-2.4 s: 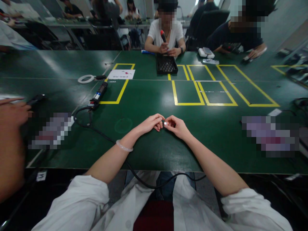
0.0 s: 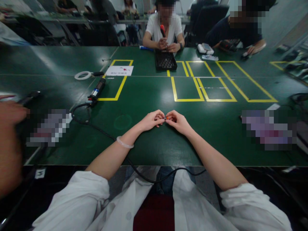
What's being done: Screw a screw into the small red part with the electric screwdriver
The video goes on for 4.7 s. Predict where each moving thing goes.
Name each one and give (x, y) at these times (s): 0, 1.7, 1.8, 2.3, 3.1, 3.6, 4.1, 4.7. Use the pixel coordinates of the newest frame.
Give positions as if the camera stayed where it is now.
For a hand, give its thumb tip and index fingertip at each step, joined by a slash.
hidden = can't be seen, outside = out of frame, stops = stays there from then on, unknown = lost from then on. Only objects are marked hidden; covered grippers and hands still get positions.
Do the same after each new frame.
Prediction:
black and blue electric screwdriver: (98, 90) (101, 90) (106, 91) (154, 99) (169, 106) (169, 105) (169, 105) (155, 100)
small red part: (165, 119) (165, 118) (164, 118) (165, 116) (165, 118) (165, 118) (165, 117) (150, 111)
left hand: (165, 121)/(164, 118) (104, 105)/(99, 100) (110, 106)/(104, 100) (155, 117)/(151, 107) (165, 124)/(164, 110) (168, 121)/(163, 108) (167, 120)/(163, 108) (153, 113)/(149, 101)
right hand: (166, 121)/(166, 118) (165, 120)/(166, 119) (165, 120)/(166, 119) (167, 118)/(167, 116) (167, 120)/(167, 120) (167, 118)/(167, 120) (168, 118)/(167, 119) (170, 117)/(168, 117)

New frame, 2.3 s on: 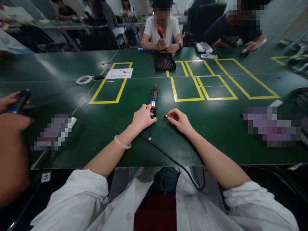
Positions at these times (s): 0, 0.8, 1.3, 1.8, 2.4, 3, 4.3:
black and blue electric screwdriver: (154, 101) (169, 106) (169, 106) (169, 106) (155, 101) (105, 92) (94, 94)
small red part: (166, 116) (166, 119) (166, 119) (166, 118) (151, 112) (105, 103) hidden
left hand: (156, 118)/(152, 109) (166, 125)/(165, 111) (169, 121)/(164, 109) (168, 120)/(164, 109) (154, 114)/(149, 103) (111, 102)/(100, 98) unknown

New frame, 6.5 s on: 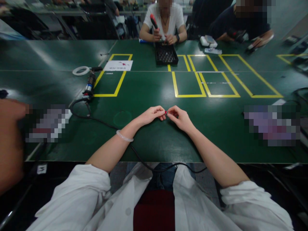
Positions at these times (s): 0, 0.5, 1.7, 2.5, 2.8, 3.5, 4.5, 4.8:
black and blue electric screwdriver: (90, 85) (90, 85) (90, 85) (91, 83) (92, 85) (159, 98) (167, 101) (168, 100)
left hand: (166, 113)/(165, 114) (166, 114)/(165, 114) (166, 115)/(166, 113) (99, 97)/(87, 90) (102, 98)/(92, 93) (159, 114)/(156, 102) (164, 118)/(163, 105) (164, 118)/(162, 105)

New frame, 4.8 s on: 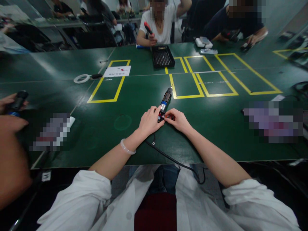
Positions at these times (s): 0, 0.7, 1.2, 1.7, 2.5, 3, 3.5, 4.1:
black and blue electric screwdriver: (165, 103) (165, 103) (160, 102) (134, 96) (98, 86) (95, 87) stops
small red part: (163, 117) (162, 116) (155, 116) (133, 107) (102, 95) (98, 95) (124, 94) (163, 116)
left hand: (163, 120)/(161, 107) (164, 119)/(161, 107) (158, 118)/(155, 105) (137, 108)/(131, 99) (108, 96)/(97, 92) (101, 97)/(93, 93) (122, 90)/(122, 90) (165, 114)/(167, 108)
right hand: (165, 119)/(166, 117) (167, 116)/(166, 115) (168, 115)/(167, 116) (168, 116)/(167, 118) (168, 116)/(167, 116) (167, 114)/(167, 115) (166, 112)/(167, 115) (164, 118)/(164, 115)

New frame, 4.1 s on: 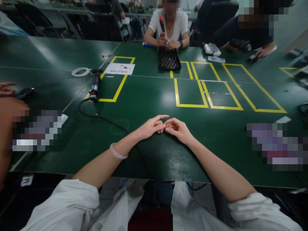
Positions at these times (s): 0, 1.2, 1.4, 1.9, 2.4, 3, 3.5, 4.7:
black and blue electric screwdriver: (95, 86) (95, 86) (95, 86) (95, 86) (95, 85) (111, 92) (160, 110) (167, 113)
left hand: (167, 125)/(169, 117) (167, 129)/(166, 124) (166, 129)/(165, 124) (152, 111)/(152, 109) (104, 101)/(90, 91) (118, 106)/(110, 100) (157, 127)/(155, 112) (165, 128)/(162, 115)

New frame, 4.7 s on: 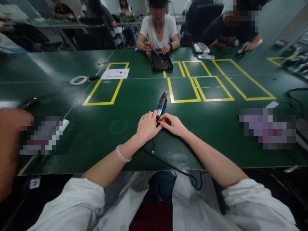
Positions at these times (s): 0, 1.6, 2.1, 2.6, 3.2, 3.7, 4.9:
black and blue electric screwdriver: (161, 107) (97, 92) (95, 94) stops
small red part: (159, 121) (96, 102) (144, 108) (160, 123) (162, 121) stops
left hand: (161, 123)/(158, 111) (99, 101)/(93, 100) (143, 102)/(144, 102) (163, 120)/(165, 116) (163, 122)/(161, 122) (163, 123)/(161, 120) (163, 123)/(161, 119)

